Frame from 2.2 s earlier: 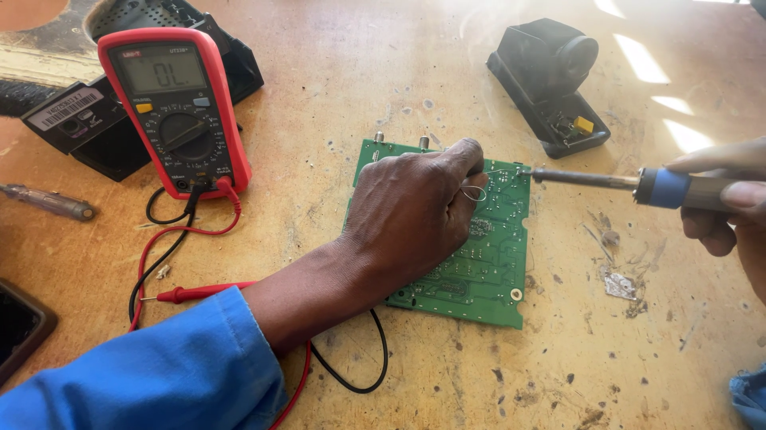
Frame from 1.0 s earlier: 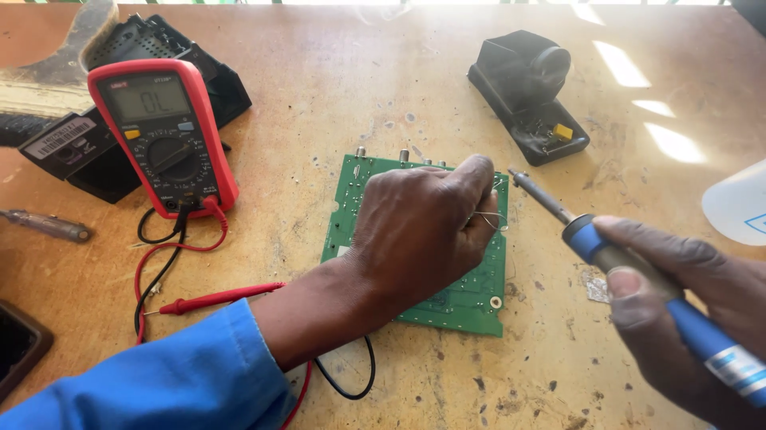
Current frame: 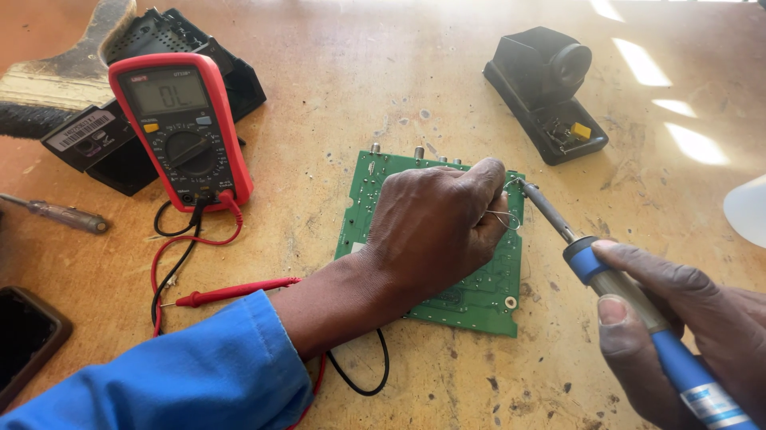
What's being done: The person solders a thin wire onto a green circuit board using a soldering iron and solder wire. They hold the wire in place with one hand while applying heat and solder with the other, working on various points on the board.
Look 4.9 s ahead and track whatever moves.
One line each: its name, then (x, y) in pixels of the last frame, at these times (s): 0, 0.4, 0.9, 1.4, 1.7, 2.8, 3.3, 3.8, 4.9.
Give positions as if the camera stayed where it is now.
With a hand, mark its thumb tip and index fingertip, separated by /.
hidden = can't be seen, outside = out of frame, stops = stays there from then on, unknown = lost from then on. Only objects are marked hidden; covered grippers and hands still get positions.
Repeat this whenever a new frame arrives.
blue and grey soldering iron: (588, 262) (582, 264) (586, 258) (587, 260) (592, 260) (696, 175) hidden hidden (473, 165)
coiled silver solder wire: (500, 214) (503, 212) (503, 206) (505, 206) (504, 206) (394, 198) (300, 231) (348, 251) (327, 233)
left hand: (493, 196)/(473, 206) (496, 196)/(475, 205) (499, 194)/(479, 202) (500, 196)/(478, 203) (500, 191)/(479, 200) (423, 200)/(415, 205) (323, 228)/(313, 238) (354, 254)/(344, 250) (329, 243)/(319, 235)
right hand: (618, 300)/(606, 243) (613, 300)/(604, 243) (614, 299)/(609, 240) (610, 302)/(609, 243) (621, 298)/(619, 246) (736, 188)/(716, 155) unknown

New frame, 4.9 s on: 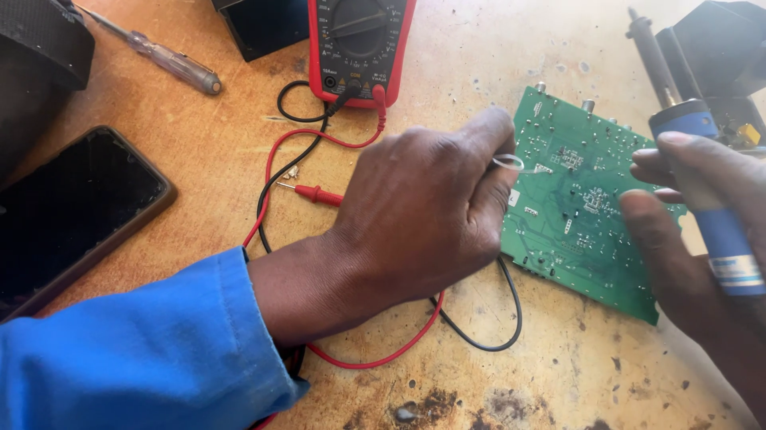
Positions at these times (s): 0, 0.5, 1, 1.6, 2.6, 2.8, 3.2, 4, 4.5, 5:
blue and grey soldering iron: (687, 130) (702, 184) (712, 222) (694, 203) (764, 135) (762, 127) (749, 136) (735, 265) (693, 293) (692, 300)
coiled silver solder wire: (506, 162) (489, 131) (486, 141) (480, 129) (476, 133) (469, 132) (472, 141) (585, 319) (578, 314) (571, 311)
left hand: (506, 174)/(495, 162) (498, 147)/(480, 147) (494, 152)/(481, 149) (486, 136)/(474, 142) (487, 141)/(482, 148) (487, 144)/(478, 151) (497, 148)/(487, 158) (586, 279)/(565, 287) (582, 277)/(559, 292) (571, 279)/(554, 286)

